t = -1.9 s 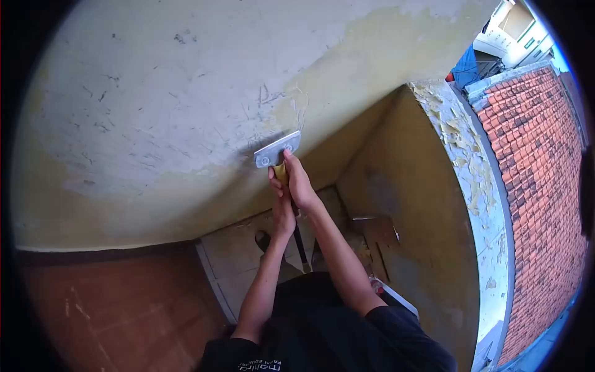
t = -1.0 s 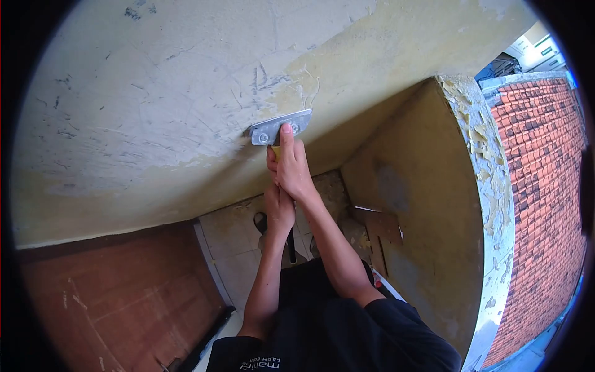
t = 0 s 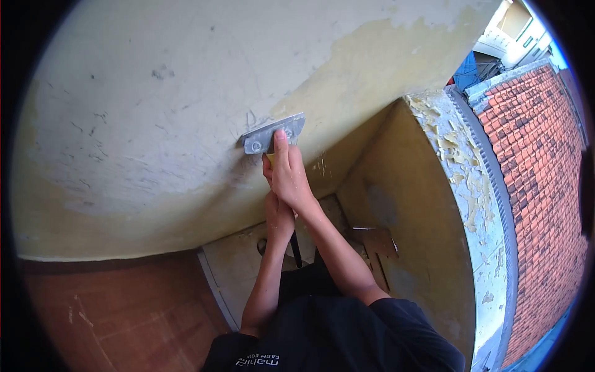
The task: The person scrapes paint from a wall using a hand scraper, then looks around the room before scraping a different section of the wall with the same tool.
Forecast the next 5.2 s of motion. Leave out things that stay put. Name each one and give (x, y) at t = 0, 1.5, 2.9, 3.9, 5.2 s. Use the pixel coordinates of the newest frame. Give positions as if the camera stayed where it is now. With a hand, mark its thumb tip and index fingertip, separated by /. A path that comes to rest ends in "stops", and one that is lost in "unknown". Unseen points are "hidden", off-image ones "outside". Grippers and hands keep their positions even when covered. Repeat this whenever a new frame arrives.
long-handled metal paint scraper: (273, 159) (273, 176) (268, 174) (266, 160) (260, 177)
left hand: (284, 180)/(294, 193) (279, 193)/(290, 197) (282, 197)/(290, 204) (280, 184)/(291, 196) (275, 198)/(283, 206)
right hand: (281, 132)/(272, 172) (278, 152)/(272, 186) (277, 149)/(268, 185) (277, 130)/(269, 172) (265, 154)/(258, 188)

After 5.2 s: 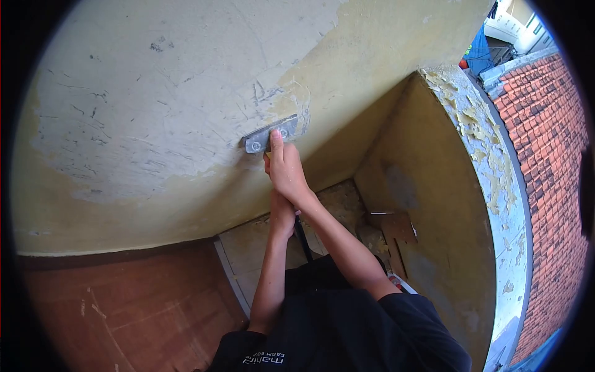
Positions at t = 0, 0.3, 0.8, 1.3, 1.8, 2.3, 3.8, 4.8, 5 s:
long-handled metal paint scraper: (272, 156) (272, 156) (256, 132) (259, 158) (259, 164) (254, 156) (258, 165) stops
left hand: (288, 178)/(298, 187) (285, 176)/(297, 185) (277, 160)/(288, 172) (281, 180)/(289, 183) (279, 185)/(286, 185) (276, 178)/(281, 177) (276, 183)/(285, 187) stops
right hand: (276, 131)/(271, 167) (276, 131)/(271, 166) (261, 99)/(258, 147) (262, 132)/(261, 170) (261, 138)/(259, 176) (255, 129)/(253, 168) (260, 139)/(259, 176) (257, 142)/(254, 179) (256, 142)/(254, 180)

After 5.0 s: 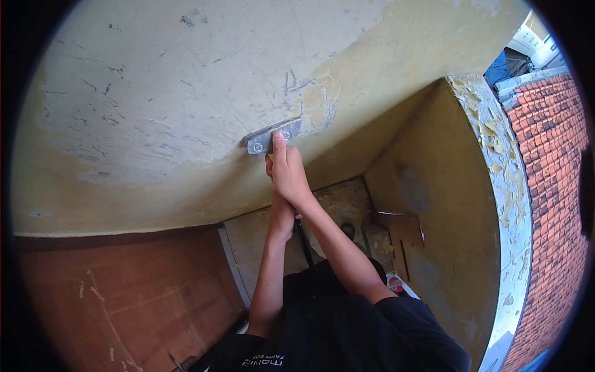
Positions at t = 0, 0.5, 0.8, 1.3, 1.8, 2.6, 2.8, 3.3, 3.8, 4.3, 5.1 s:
long-handled metal paint scraper: (274, 158) (274, 156) (274, 152) (269, 157) (275, 150) (274, 154) (274, 153) (268, 138) (274, 153) (274, 153) (269, 147)
left hand: (291, 180)/(298, 180) (292, 178)/(299, 180) (288, 177)/(297, 191) (286, 182)/(294, 195) (290, 176)/(298, 187) (294, 179)/(300, 187) (293, 177)/(300, 183) (292, 163)/(294, 156) (298, 174)/(297, 167) (293, 175)/(298, 173) (290, 175)/(293, 173)
right hand: (279, 133)/(273, 172) (279, 131)/(274, 168) (277, 127)/(272, 167) (275, 132)/(268, 171) (281, 122)/(273, 162) (280, 127)/(274, 168) (279, 125)/(273, 166) (274, 108)/(266, 152) (279, 126)/(274, 165) (278, 127)/(274, 167) (276, 120)/(268, 161)

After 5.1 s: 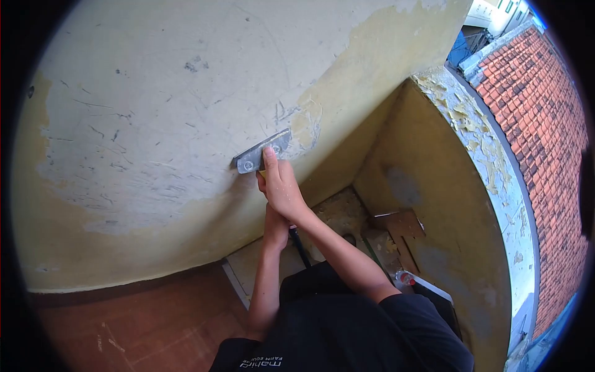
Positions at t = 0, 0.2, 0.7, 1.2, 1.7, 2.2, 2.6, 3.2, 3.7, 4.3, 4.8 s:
long-handled metal paint scraper: (266, 174) (271, 182) (272, 184) (271, 183) (270, 176) (276, 183) (278, 181) (275, 168) (288, 182) (286, 179) (284, 178)
left hand: (289, 196)/(291, 194) (289, 197)/(297, 200) (290, 201)/(296, 201) (290, 200)/(295, 201) (291, 195)/(299, 204) (294, 198)/(301, 201) (294, 194)/(299, 194) (296, 187)/(303, 194) (304, 198)/(308, 196) (302, 195)/(308, 195) (303, 192)/(296, 184)
right hand: (271, 148)/(269, 186) (275, 156)/(276, 193) (274, 161)/(276, 197) (273, 158)/(272, 194) (274, 150)/(274, 188) (280, 160)/(279, 195) (280, 157)/(278, 193) (281, 140)/(280, 181) (293, 157)/(292, 192) (290, 155)/(290, 190) (289, 151)/(290, 187)

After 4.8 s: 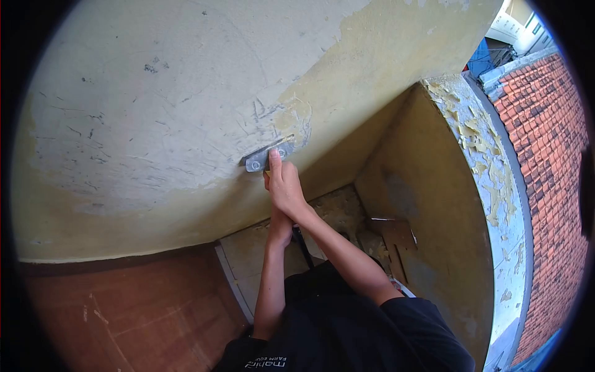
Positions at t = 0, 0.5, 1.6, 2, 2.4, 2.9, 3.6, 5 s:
long-handled metal paint scraper: (271, 175) (255, 156) (267, 174) (265, 166) (262, 161) (269, 174) (264, 169) (264, 198)
left hand: (289, 191)/(285, 181) (286, 176)/(278, 159) (283, 187)/(286, 181) (285, 181)/(285, 172) (291, 180)/(278, 164) (288, 191)/(293, 190) (288, 188)/(282, 175) (287, 273)/(292, 277)
right hand: (275, 149)/(274, 186) (258, 127)/(256, 170) (271, 146)/(271, 185) (267, 136)/(266, 177) (267, 130)/(264, 173) (272, 149)/(271, 187) (267, 142)/(265, 180) (267, 154)/(258, 193)

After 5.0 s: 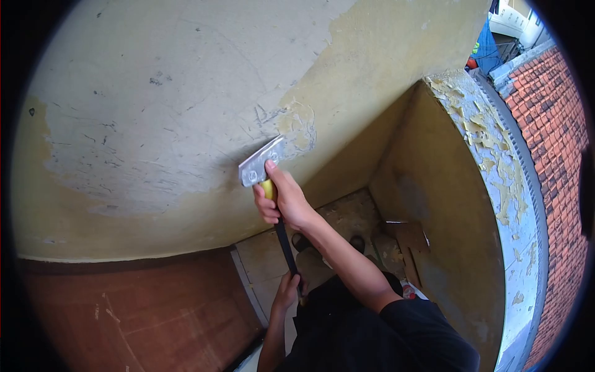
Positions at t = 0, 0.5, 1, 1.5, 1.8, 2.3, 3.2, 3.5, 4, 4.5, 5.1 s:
long-handled metal paint scraper: (272, 201) (264, 205) (267, 198) (267, 193) (271, 190) (274, 192) (276, 193) (276, 193) (271, 188) stops
left hand: (297, 275)/(302, 279) (285, 290)/(290, 297) (283, 286)/(289, 296) (286, 273)/(293, 284) (292, 249)/(300, 261) (297, 249)/(305, 260) (302, 247)/(305, 261) (301, 250)/(305, 262) (296, 248)/(305, 257) (289, 253)/(297, 265) (283, 267)/(291, 281)
right hand: (272, 157)/(264, 195) (268, 161)/(262, 199) (273, 157)/(262, 191) (270, 152)/(263, 186) (270, 151)/(268, 184) (271, 154)/(270, 188) (273, 154)/(268, 185) (272, 152)/(269, 188) (266, 145)/(265, 182) (266, 140)/(259, 179) (268, 149)/(263, 185)

